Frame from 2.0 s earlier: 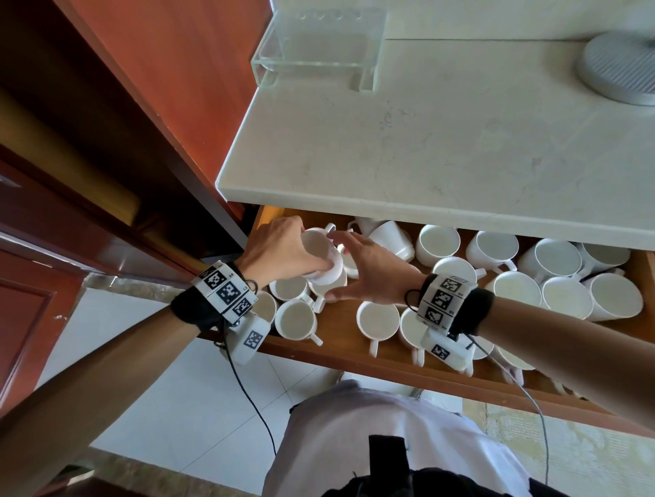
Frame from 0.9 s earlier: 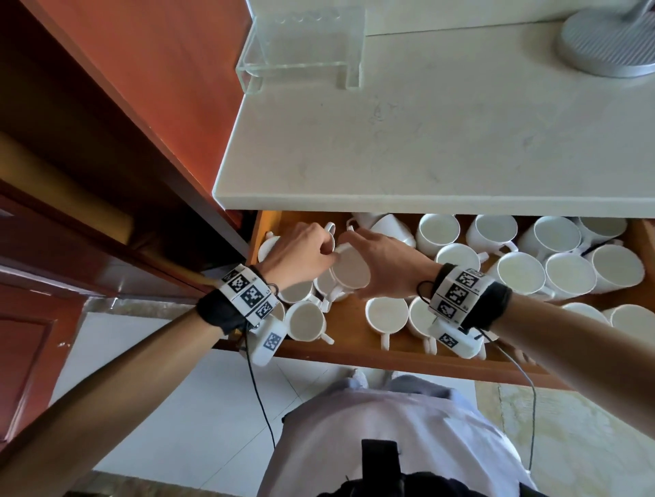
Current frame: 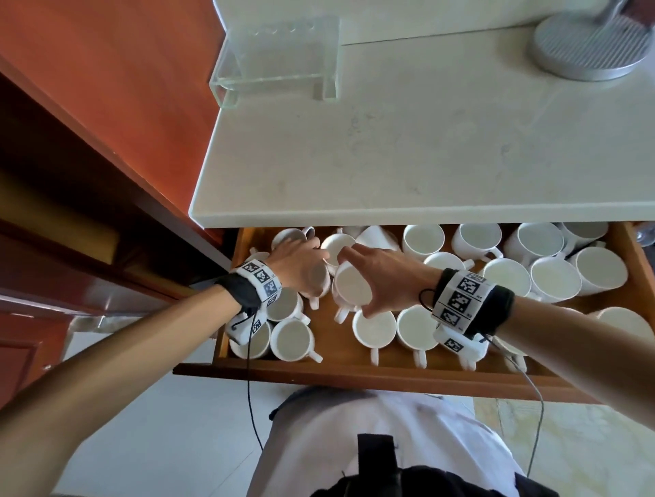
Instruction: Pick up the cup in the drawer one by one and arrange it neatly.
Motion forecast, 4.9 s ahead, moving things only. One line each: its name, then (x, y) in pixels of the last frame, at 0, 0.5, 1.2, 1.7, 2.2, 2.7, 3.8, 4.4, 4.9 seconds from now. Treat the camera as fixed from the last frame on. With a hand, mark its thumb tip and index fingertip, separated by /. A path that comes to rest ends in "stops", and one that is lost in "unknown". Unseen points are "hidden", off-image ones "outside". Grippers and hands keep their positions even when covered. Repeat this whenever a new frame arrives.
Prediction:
white mug: (352, 286) (320, 296) (318, 319) (318, 321) (317, 322) (318, 327) stops
white mug: (292, 340) (292, 340) (292, 340) (292, 340) (290, 332) (279, 331) (274, 273) (271, 278) (295, 274)
white mug: (316, 281) (293, 265) (276, 258) stops
left hand: (323, 297)/(325, 261) (304, 283)/(304, 258) (295, 324)/(289, 311) (287, 316)/(279, 306) (289, 304)/(281, 311) (280, 299)/(270, 308) (271, 259)/(266, 248) (248, 261)/(243, 272) (260, 303)/(267, 299)
right hand: (363, 316)/(344, 263) (341, 323)/(312, 278) (345, 338)/(308, 298) (348, 343)/(302, 294) (339, 347)/(307, 305) (337, 354)/(306, 306) (281, 273)/(289, 258) (280, 301)/(259, 253) (303, 303)/(289, 257)

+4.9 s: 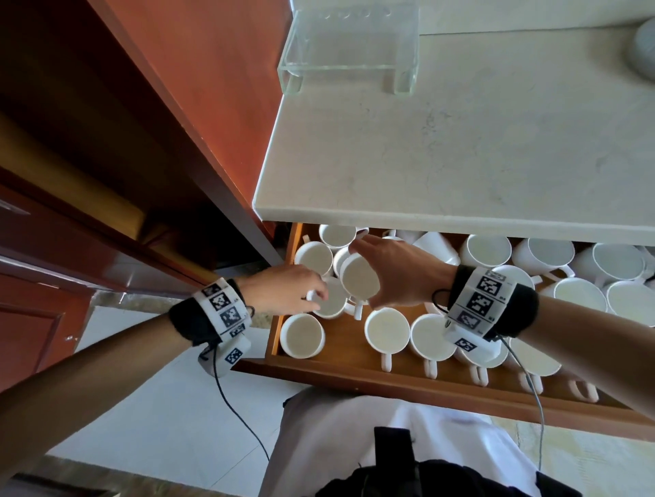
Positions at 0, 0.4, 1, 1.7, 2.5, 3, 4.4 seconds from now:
white mug: (359, 277) (367, 282) (352, 313) (340, 328) (338, 325) (339, 323) (343, 328)
white mug: (302, 336) (302, 336) (302, 336) (299, 336) (279, 311) (279, 313) (295, 302)
white mug: (330, 298) (333, 298) (332, 290) (321, 284) stops
left hand: (319, 304)/(324, 300) (298, 297)/(303, 298) (317, 286)/(312, 292) (302, 308)/(297, 311) (279, 281)/(273, 286) (284, 283)/(275, 289) (288, 287)/(279, 305)
right hand: (371, 309)/(355, 259) (372, 315)/(359, 261) (362, 344)/(337, 287) (350, 356)/(326, 304) (347, 350)/(329, 300) (350, 348)/(330, 301) (315, 324)/(301, 270)

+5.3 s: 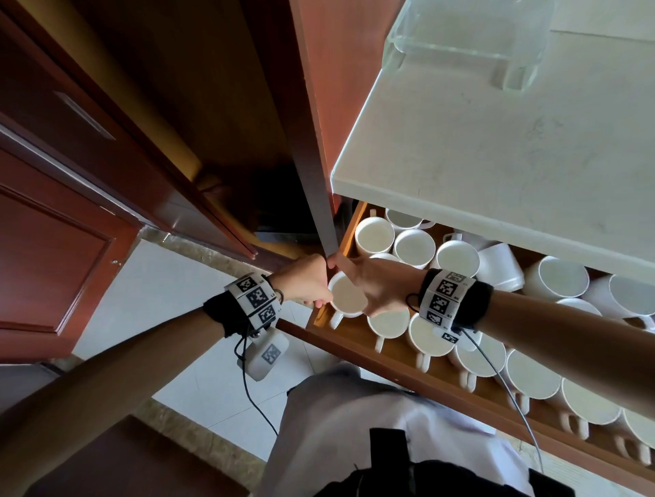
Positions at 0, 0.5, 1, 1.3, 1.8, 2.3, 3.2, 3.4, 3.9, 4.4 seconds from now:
white mug: (383, 261) (383, 261) (383, 261) (383, 275) (389, 279) (419, 286) (425, 287) (425, 288) (422, 284) (402, 262)
left hand: (326, 296)/(320, 306) (327, 292)/(323, 299) (325, 286)/(322, 299) (330, 282)/(322, 293) (359, 274)/(359, 271) (372, 254)/(362, 256) (361, 270)/(357, 271) (357, 269)/(354, 271) (363, 258)/(356, 264) (359, 250)/(360, 257)
right hand: (367, 313)/(335, 264) (370, 311)/(341, 268) (385, 296)/(365, 263) (382, 297)/(371, 275) (413, 284)/(370, 266) (438, 283)/(396, 273) (439, 292)/(404, 273) (442, 294)/(406, 275) (436, 299)/(404, 268) (398, 289)/(404, 250)

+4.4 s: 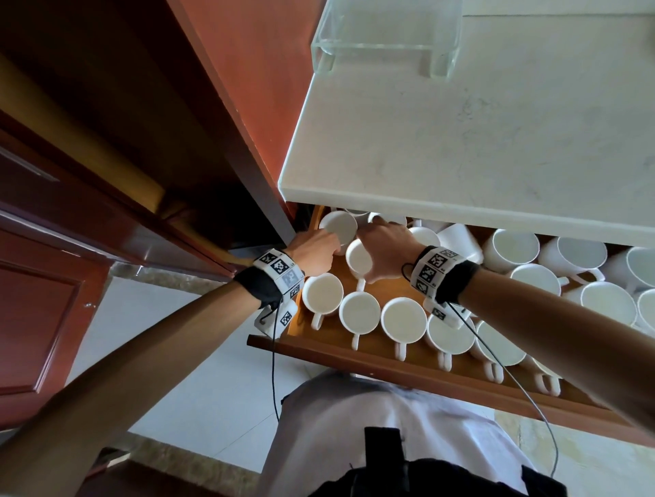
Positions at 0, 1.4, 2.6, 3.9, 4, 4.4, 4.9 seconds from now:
white mug: (361, 258) (345, 261) (348, 260) (353, 263) (353, 263) (353, 262) (362, 266)
left hand: (322, 252)/(325, 259) (330, 234)/(330, 236) (330, 231)/(330, 235) (315, 230)/(324, 234) (316, 230)/(325, 234) (315, 235)/(326, 240) (316, 241)/(321, 246)
right hand: (365, 284)/(365, 245) (352, 285)/(352, 239) (357, 282)/(358, 240) (367, 254)/(367, 224) (366, 259)/(364, 228) (369, 280)/(368, 269) (371, 285)/(378, 275)

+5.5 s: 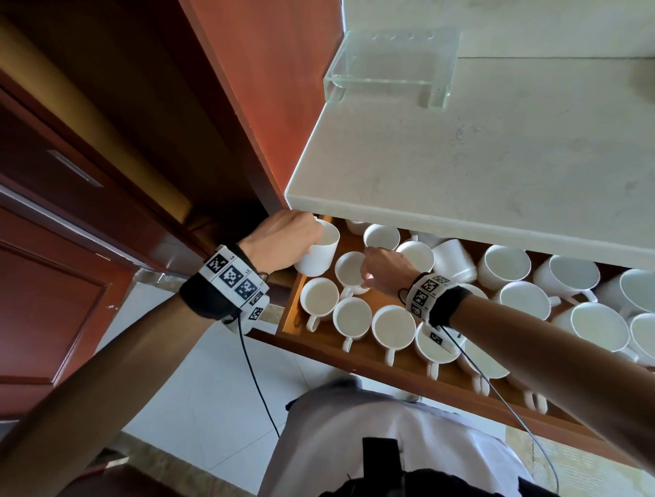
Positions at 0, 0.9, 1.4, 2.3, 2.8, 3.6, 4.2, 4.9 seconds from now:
white mug: (318, 248) (361, 257) (388, 253) (388, 256) (386, 270) (377, 274) (376, 278) (384, 275)
left hand: (305, 240)/(301, 244) (357, 252)/(337, 249) (397, 234)/(387, 245) (376, 242)/(362, 252) (366, 252)/(369, 253) (344, 249)/(355, 255) (337, 246)/(342, 257) (342, 247)/(346, 257)
right hand: (365, 283)/(367, 277) (386, 264)/(372, 230) (384, 284)/(400, 237) (388, 286)/(398, 236) (388, 300)/(382, 250) (380, 303)/(376, 258) (389, 305)/(377, 264) (387, 305)/(377, 257)

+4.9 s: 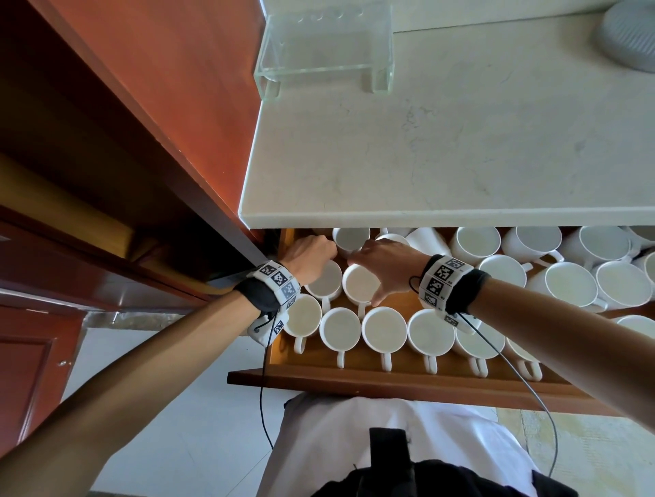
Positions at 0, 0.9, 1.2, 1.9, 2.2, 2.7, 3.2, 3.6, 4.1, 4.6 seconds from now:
white mug: (392, 243) (392, 243) (399, 253) (422, 259) (427, 263) (462, 271) (479, 263) (461, 271) (438, 281) (418, 273)
left hand: (314, 257)/(321, 268) (392, 258)/(397, 248) (404, 276)/(396, 273) (406, 268)/(415, 270) (402, 264)/(409, 264) (421, 272)/(444, 276) (483, 306)/(452, 244) (461, 302)/(434, 249) (422, 306)/(421, 256) (377, 298)/(377, 252)
right hand: (374, 309)/(353, 260) (436, 280)/(433, 252) (449, 290)/(448, 260) (438, 292)/(438, 262) (447, 281)/(438, 243) (463, 296)/(444, 232) (466, 284)/(490, 241) (459, 292)/(460, 235) (444, 311)/(431, 251) (405, 290)/(428, 255)

